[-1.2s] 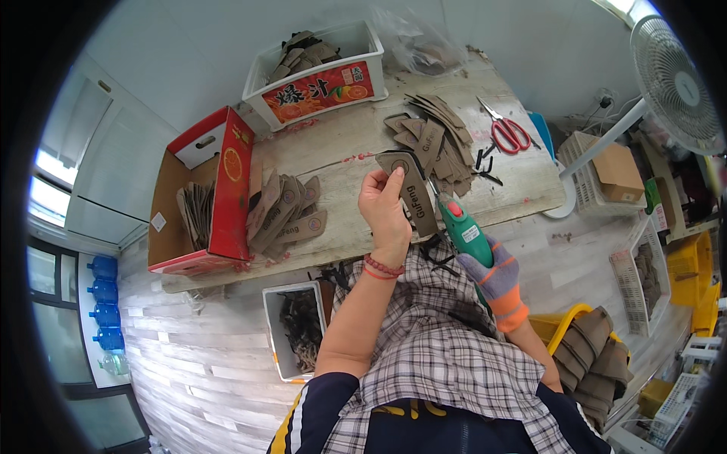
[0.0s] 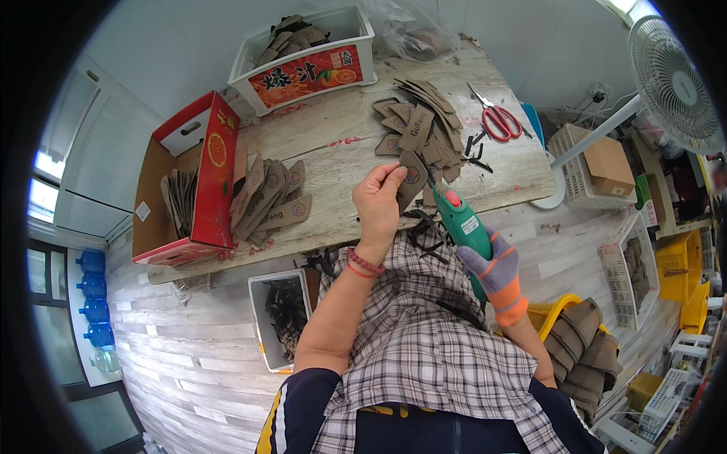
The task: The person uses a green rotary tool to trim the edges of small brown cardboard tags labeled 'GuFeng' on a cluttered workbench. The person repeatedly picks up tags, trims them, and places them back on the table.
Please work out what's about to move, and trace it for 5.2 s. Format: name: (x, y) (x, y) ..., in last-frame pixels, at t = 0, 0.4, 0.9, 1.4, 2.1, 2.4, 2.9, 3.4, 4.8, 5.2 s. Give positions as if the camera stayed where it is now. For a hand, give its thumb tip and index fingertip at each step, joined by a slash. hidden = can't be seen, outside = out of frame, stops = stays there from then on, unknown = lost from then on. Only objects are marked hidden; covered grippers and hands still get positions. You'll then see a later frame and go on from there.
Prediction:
green electric trimming tool: (466, 226) (469, 224) (465, 225) (460, 229) (475, 227) (481, 224) (489, 230) (473, 224) (462, 230) (461, 232)
brown GuFeng tag: (409, 184) (417, 195) (404, 194) (416, 200) (306, 182) hidden hidden hidden hidden hidden
brown GuFeng tag: hidden hidden hidden hidden hidden hidden hidden hidden (419, 205) (405, 192)
bunch of brown GuFeng tags: (418, 134) (418, 134) (418, 134) (418, 134) (418, 134) (418, 134) (415, 154) (399, 180) (378, 171) (378, 171)
left hand: (402, 169)/(404, 164) (414, 180)/(417, 179) (400, 174)/(393, 167) (415, 184)/(408, 172) (301, 170)/(303, 164) (298, 144)/(293, 133) (416, 140)/(405, 120) (381, 152)/(374, 144) (410, 193)/(404, 190) (392, 182)/(393, 175)
right hand: (458, 251)/(469, 232) (462, 249)/(471, 232) (460, 249)/(470, 231) (453, 251)/(464, 235) (466, 251)/(476, 232) (474, 247)/(483, 233) (482, 249)/(490, 238) (465, 246)/(476, 232) (453, 254)/(466, 233) (453, 258)/(465, 236)

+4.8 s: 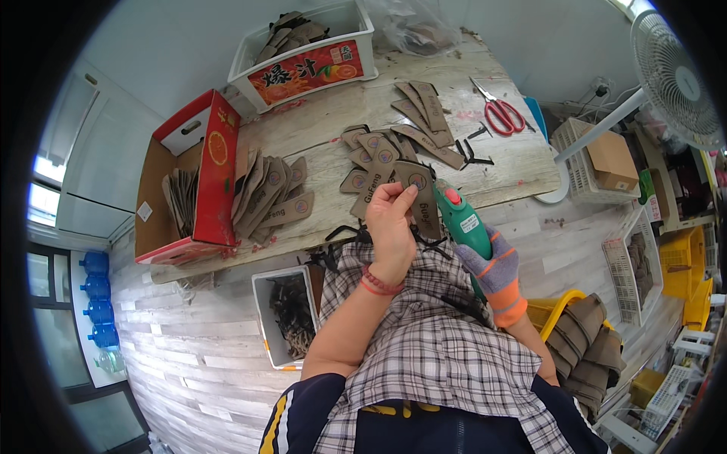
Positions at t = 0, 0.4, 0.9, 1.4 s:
brown GuFeng tag: (421, 200) (407, 187) (413, 197) hidden
left hand: (413, 188)/(407, 185) (395, 177)/(395, 170) (404, 189)/(407, 184) (283, 161)/(272, 147)

